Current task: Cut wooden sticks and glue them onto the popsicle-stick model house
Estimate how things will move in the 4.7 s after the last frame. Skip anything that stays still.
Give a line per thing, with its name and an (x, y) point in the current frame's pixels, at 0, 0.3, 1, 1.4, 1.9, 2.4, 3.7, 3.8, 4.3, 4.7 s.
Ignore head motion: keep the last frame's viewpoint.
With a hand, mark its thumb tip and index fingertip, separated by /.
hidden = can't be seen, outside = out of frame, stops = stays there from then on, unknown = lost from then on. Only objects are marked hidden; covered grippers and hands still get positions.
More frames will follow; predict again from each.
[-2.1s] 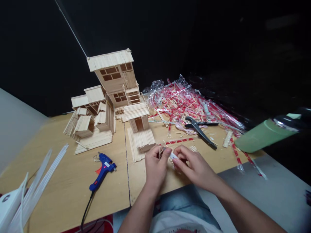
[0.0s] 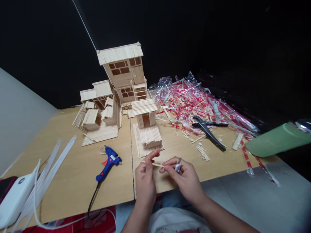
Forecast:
white-handled craft knife: (178, 166) (183, 158) (181, 162) (190, 161) (177, 165) (163, 166) (160, 174) (159, 174) (160, 179) (158, 181)
thin wooden stick: (157, 165) (156, 163) (159, 165) (159, 165) (159, 165) (157, 164) (156, 172) (155, 172) (157, 177) (156, 178)
left hand: (148, 157)/(155, 152) (141, 166)/(143, 162) (156, 167)/(159, 167) (156, 164)/(156, 168) (160, 166)/(161, 164) (157, 165)/(160, 168) (155, 175)/(157, 177) (154, 175)/(156, 177) (155, 180)/(158, 181) (152, 183)/(156, 183)
right hand: (165, 164)/(165, 165) (169, 157)/(169, 160) (166, 161)/(167, 163) (174, 155)/(180, 169) (162, 164)/(162, 164) (164, 170)/(161, 180) (161, 179)/(166, 189) (161, 180)/(165, 190) (161, 185)/(164, 193) (157, 187)/(161, 196)

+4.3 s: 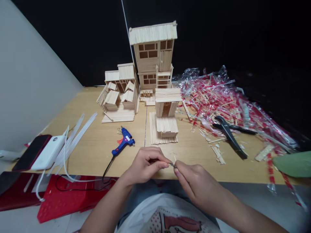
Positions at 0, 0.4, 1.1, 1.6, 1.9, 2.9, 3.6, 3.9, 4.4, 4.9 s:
white-handled craft knife: (174, 166) (172, 167) (170, 164) (170, 164) (173, 160) (176, 159) (174, 158) (172, 159) (175, 157) (176, 158)
thin wooden stick: (169, 164) (168, 165) (167, 164) (168, 163) (169, 160) (171, 160) (172, 160) (173, 160) (173, 158) (173, 161)
left hand: (172, 164)/(173, 166) (169, 166)/(171, 167) (168, 166)/(170, 166) (170, 164)/(172, 164) (171, 164)/(172, 157) (170, 162)/(170, 164) (171, 162)/(169, 165) (172, 162)/(171, 163) (164, 160)/(166, 161) (164, 160)/(167, 162)
right hand: (174, 170)/(176, 179) (171, 171)/(172, 180) (170, 168)/(171, 177) (171, 168)/(170, 175) (173, 164)/(176, 174) (176, 165)/(178, 175) (173, 166)/(179, 179) (174, 165)/(175, 175) (177, 161)/(176, 168) (175, 165)/(184, 182)

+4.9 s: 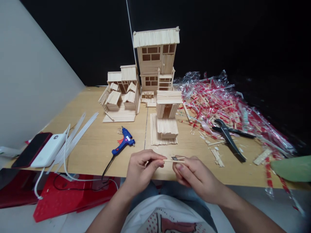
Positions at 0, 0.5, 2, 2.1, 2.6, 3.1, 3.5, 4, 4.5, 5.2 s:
white-handled craft knife: (175, 159) (170, 163) hidden hidden hidden hidden hidden (173, 179) (171, 183) (163, 190)
thin wooden stick: (173, 161) (175, 165) (174, 171) (173, 171) (174, 161) (176, 158) (183, 164) (183, 182) (183, 182) (174, 196)
left hand: (164, 160)/(167, 162) (165, 163)/(167, 163) (167, 168)/(169, 168) (167, 168)/(168, 167) (166, 165)/(169, 159) (164, 160)/(167, 160) (168, 165)/(170, 166) (164, 181)/(166, 179) (165, 185)/(166, 184) (161, 190)/(162, 193)
right hand: (175, 165)/(183, 182) (173, 170)/(174, 179) (172, 173)/(172, 179) (172, 173)/(171, 178) (169, 166)/(168, 173) (173, 162)/(170, 170) (173, 170)/(174, 181) (176, 186)/(176, 197) (173, 191)/(182, 206) (167, 198)/(166, 204)

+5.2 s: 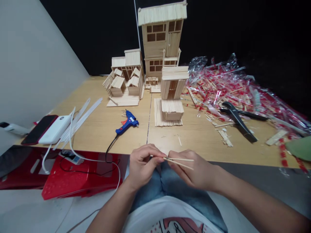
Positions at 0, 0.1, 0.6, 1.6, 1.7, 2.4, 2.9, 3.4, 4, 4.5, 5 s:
thin wooden stick: (178, 161) (180, 165) (179, 171) (181, 158) (182, 160) (184, 159) (183, 156) (187, 159) (191, 175) (187, 173) (178, 161)
left hand: (165, 157)/(166, 158) (165, 161)/(167, 161) (163, 165)/(167, 165) (165, 159)/(169, 156) (166, 159)/(169, 157) (166, 160)/(171, 158) (167, 160)/(170, 159) (170, 161)/(172, 161) (169, 167)/(174, 169) (168, 168)/(172, 168) (166, 162)/(166, 159)
right hand: (171, 164)/(170, 171) (171, 167)/(172, 174) (171, 170)/(175, 179) (169, 162)/(171, 172) (170, 163)/(171, 173) (172, 162)/(172, 169) (172, 161)/(171, 169) (174, 166)/(176, 177) (178, 174)/(187, 180) (174, 171)/(179, 180) (167, 164)/(168, 172)

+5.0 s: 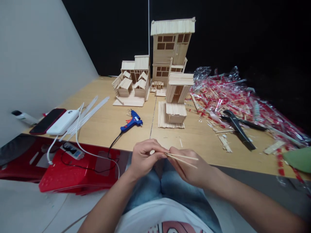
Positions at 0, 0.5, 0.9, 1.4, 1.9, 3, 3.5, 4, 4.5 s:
thin wooden stick: (181, 157) (178, 154) (181, 154) (180, 151) (181, 149) (160, 142) (159, 142) (158, 142) (154, 140)
left hand: (169, 157)/(169, 154) (166, 153)/(168, 152) (167, 155)/(170, 154) (166, 154)/(168, 156) (166, 153)/(168, 155) (162, 137)/(161, 137) (161, 138)/(161, 139) (160, 138)/(161, 139) (152, 134)/(152, 136)
right hand: (170, 160)/(170, 167) (170, 160)/(168, 170) (171, 160)/(171, 169) (172, 157)/(170, 163) (173, 156)/(170, 161) (168, 147)/(166, 147) (167, 149)/(164, 147) (167, 149)/(164, 148) (167, 149)/(165, 150)

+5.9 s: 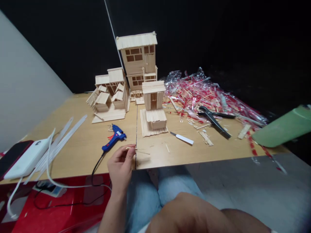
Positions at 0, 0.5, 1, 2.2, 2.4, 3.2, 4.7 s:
thin wooden stick: (138, 150) (141, 151) (143, 153) (156, 125) (156, 109) (154, 93) (149, 157)
left hand: (134, 148)/(135, 147) (138, 149)/(138, 150) (137, 149)/(138, 150) (149, 123)/(149, 125) (148, 109)/(146, 111) (144, 95)/(142, 95) (146, 154)/(145, 156)

